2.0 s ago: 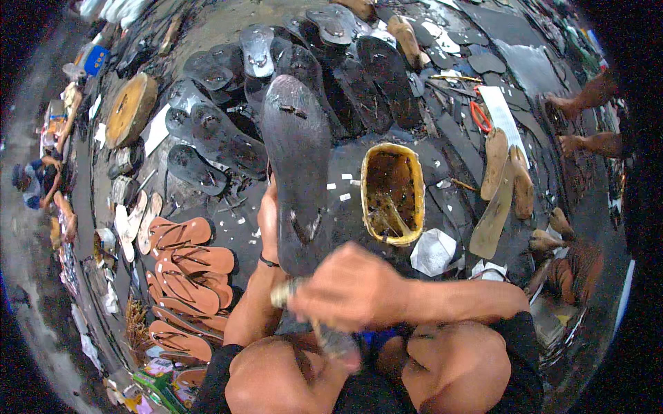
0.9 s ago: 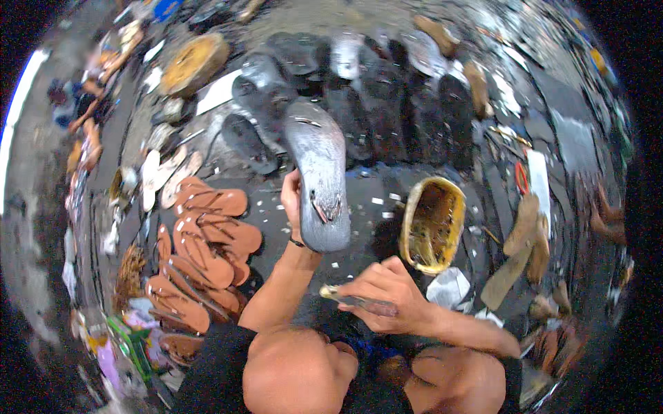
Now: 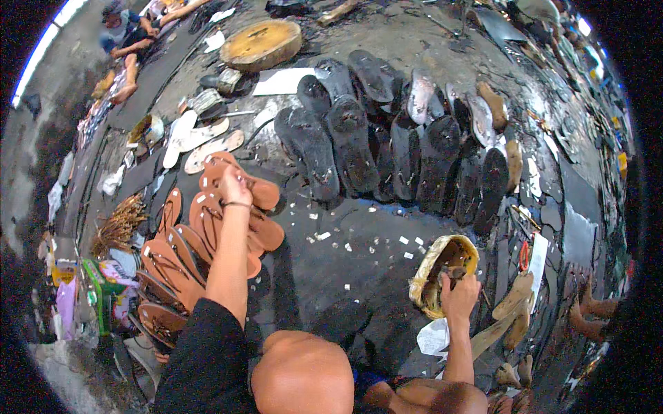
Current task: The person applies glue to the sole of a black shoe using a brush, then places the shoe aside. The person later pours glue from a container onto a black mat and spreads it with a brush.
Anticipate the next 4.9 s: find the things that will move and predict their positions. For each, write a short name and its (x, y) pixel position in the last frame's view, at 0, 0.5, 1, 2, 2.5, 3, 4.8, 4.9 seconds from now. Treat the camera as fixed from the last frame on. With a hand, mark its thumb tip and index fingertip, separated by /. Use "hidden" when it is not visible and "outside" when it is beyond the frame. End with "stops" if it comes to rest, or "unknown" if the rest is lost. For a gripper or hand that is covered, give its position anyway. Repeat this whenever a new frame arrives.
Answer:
glue brush: (453, 274) (459, 317) (462, 309) (412, 269) (439, 260) (457, 268) (419, 321) (438, 278)
brown flip-flop with black sole: (230, 176) (319, 284) (313, 276) (385, 270) (357, 237) (327, 258) (384, 215) (391, 217)
brown flip-flop with black sole: (258, 193) (365, 278) (385, 260) stops
left hand: (232, 163)/(232, 172) (325, 308)/(321, 294) (321, 254)/(321, 243) (376, 223)/(400, 220) (336, 210)/(370, 208) (336, 229)/(338, 227) (363, 211)/(387, 217) (363, 213)/(386, 219)
right hand: (453, 276)/(461, 272) (452, 319)/(458, 316) (447, 315)/(442, 307) (419, 260)/(425, 242) (425, 263)/(429, 248) (448, 278)/(454, 272) (393, 321)/(393, 305) (414, 293)/(418, 278)

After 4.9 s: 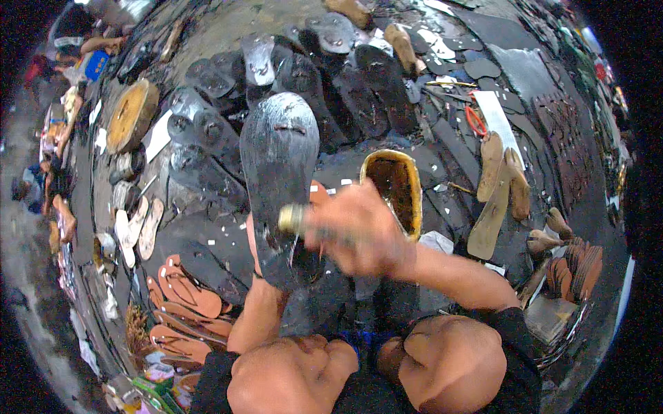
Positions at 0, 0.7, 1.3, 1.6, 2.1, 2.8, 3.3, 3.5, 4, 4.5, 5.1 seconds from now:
glue brush: (329, 228) (314, 276) (403, 221) (449, 191) (416, 182) (342, 184) (318, 265) (359, 123) (325, 269) (427, 228) (322, 214)
brown flip-flop with black sole: (282, 188) (265, 174) (291, 58) (292, 34) stops
brown flip-flop with black sole: (318, 197) (318, 197) (318, 197) (307, 222) (290, 254) (303, 245) (304, 229) (326, 240) (273, 234) (288, 272) (302, 198)
left hand: (257, 204)/(282, 192) (235, 192)/(254, 181) (265, 72)/(280, 65) (323, 215)/(290, 182) (310, 284)/(292, 267) (275, 198)/(302, 186) (260, 216)/(289, 191) (268, 215)/(302, 189) (235, 224)/(256, 205) (271, 277)/(290, 273) (261, 198)/(290, 190)
right hand: (314, 259)/(301, 244) (311, 284)/(285, 264) (378, 232)/(380, 223) (427, 194)/(427, 185) (402, 194)/(411, 189) (332, 211)/(330, 190) (315, 251)/(306, 236) (336, 161)/(337, 145) (319, 273)/(311, 260) (416, 238)/(424, 231) (309, 224)/(307, 206)

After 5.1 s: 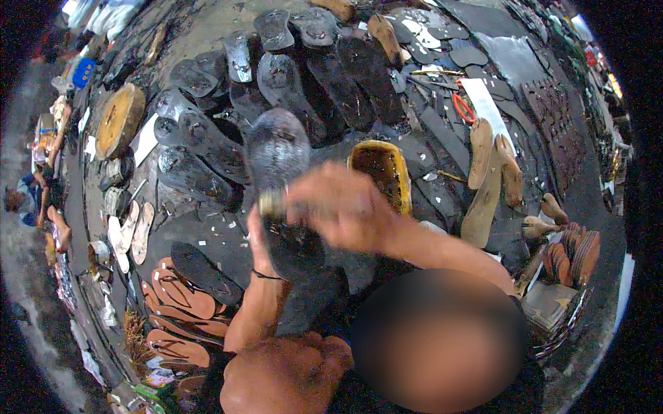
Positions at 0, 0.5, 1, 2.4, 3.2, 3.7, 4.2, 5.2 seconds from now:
glue brush: (306, 207) (318, 300) (304, 209) (370, 215) (439, 200) (427, 197) (354, 160) (350, 119)
brown flip-flop with black sole: (284, 191) (253, 179) (308, 194) (166, 198) (171, 202) stops
brown flip-flop with black sole: (207, 273) (207, 273) (207, 273) (207, 273) (243, 258) (277, 257) (295, 231) (283, 237)
left hand: (246, 195)/(274, 185) (238, 196)/(264, 185) (264, 186)/(288, 177) (172, 219)/(174, 211) (266, 288)/(249, 274) (317, 274)/(293, 251) (266, 202)/(286, 186) (250, 214)/(277, 187)
right hand: (293, 218)/(289, 200) (308, 289)/(282, 275) (302, 243)/(273, 218) (353, 230)/(356, 224) (424, 216)/(431, 211) (421, 195)/(410, 188) (334, 182)/(331, 165) (326, 148)/(325, 135)

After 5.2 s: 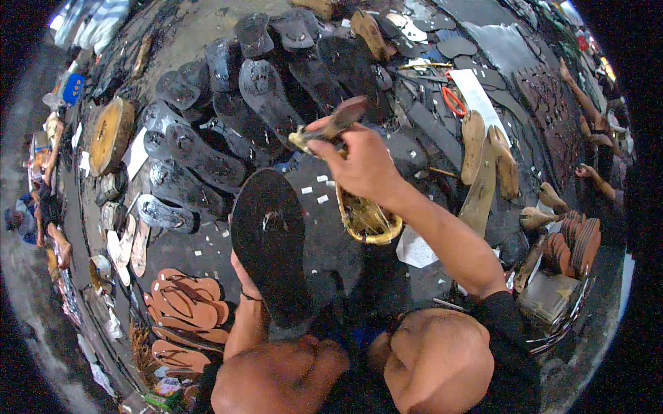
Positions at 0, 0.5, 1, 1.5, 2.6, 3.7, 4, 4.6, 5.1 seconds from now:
glue brush: (329, 125) (374, 176) (418, 213) (308, 320) (290, 311) (448, 210) (494, 223) hidden hidden
brown flip-flop with black sole: (272, 246) (278, 275) (264, 237) (237, 195) (227, 180) (207, 161) (202, 157) (202, 157) hidden
yellow glue tub: (368, 207) (368, 207) (368, 207) (368, 207) (368, 207) (368, 207) (368, 207) (342, 191) (65, 257)
left hand: (238, 225)/(263, 196) (252, 270)/(270, 263) (245, 244)/(267, 236) (217, 211)/(241, 195) (239, 202)/(257, 195) (175, 201)/(179, 188) (313, 200)/(311, 184) (306, 211)/(299, 191) (79, 298)/(82, 300)
right hand: (306, 157)/(305, 143) (367, 184)/(371, 174) (392, 244)/(387, 229) (295, 297)/(278, 288) (286, 290)/(274, 282) (452, 198)/(444, 199) (495, 219)/(487, 220) (434, 268)/(437, 265) (481, 403)/(486, 398)

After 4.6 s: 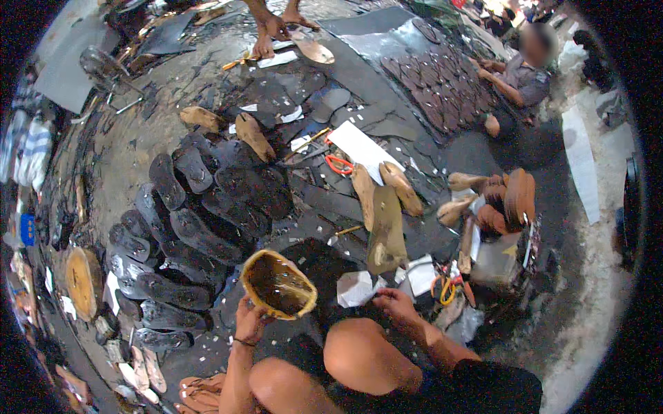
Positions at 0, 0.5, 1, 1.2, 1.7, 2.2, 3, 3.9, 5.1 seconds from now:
yellow glue tub: (279, 284) (138, 396) hidden hidden (134, 25) outside outside outside outside
left hand: (262, 304)/(252, 291) outside unknown
right hand: (377, 299)/(379, 295) (462, 374)/(466, 368) (482, 385)/(480, 381) (519, 320)/(513, 319) (467, 330)/(472, 333) (484, 193)/(484, 198) (391, 17)/(386, 17) outside outside

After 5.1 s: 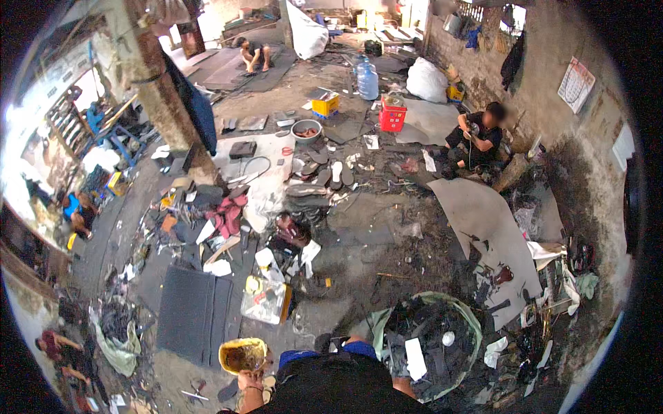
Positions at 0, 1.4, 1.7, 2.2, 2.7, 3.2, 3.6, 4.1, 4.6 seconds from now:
yellow glue tub: (245, 356) (286, 145) (300, 142) (308, 126) (310, 104) (318, 103) (327, 103) stops
black sheets with yellow logos: (320, 93) (320, 93) (320, 93) (320, 93) (323, 107) (316, 94) (312, 112) (307, 131) (307, 131)
white cord: hidden hidden hidden (322, 104) (322, 104) (322, 104) (323, 121) (329, 118) (331, 130)
left hand: (245, 370)/(245, 368) (288, 149)/(288, 152) (305, 143)/(303, 146) (314, 122)/(312, 129) (314, 98)/(311, 103) (323, 96)/(322, 102) (332, 95)/(331, 101) stops
right hand: (390, 362)/(392, 369) (388, 155)/(391, 157) (371, 119)/(372, 122) (331, 96)/(332, 98) (330, 103)/(340, 105) (320, 91)/(321, 92) (313, 106)/(313, 108) (322, 94)/(321, 94) (333, 100)/(330, 102)

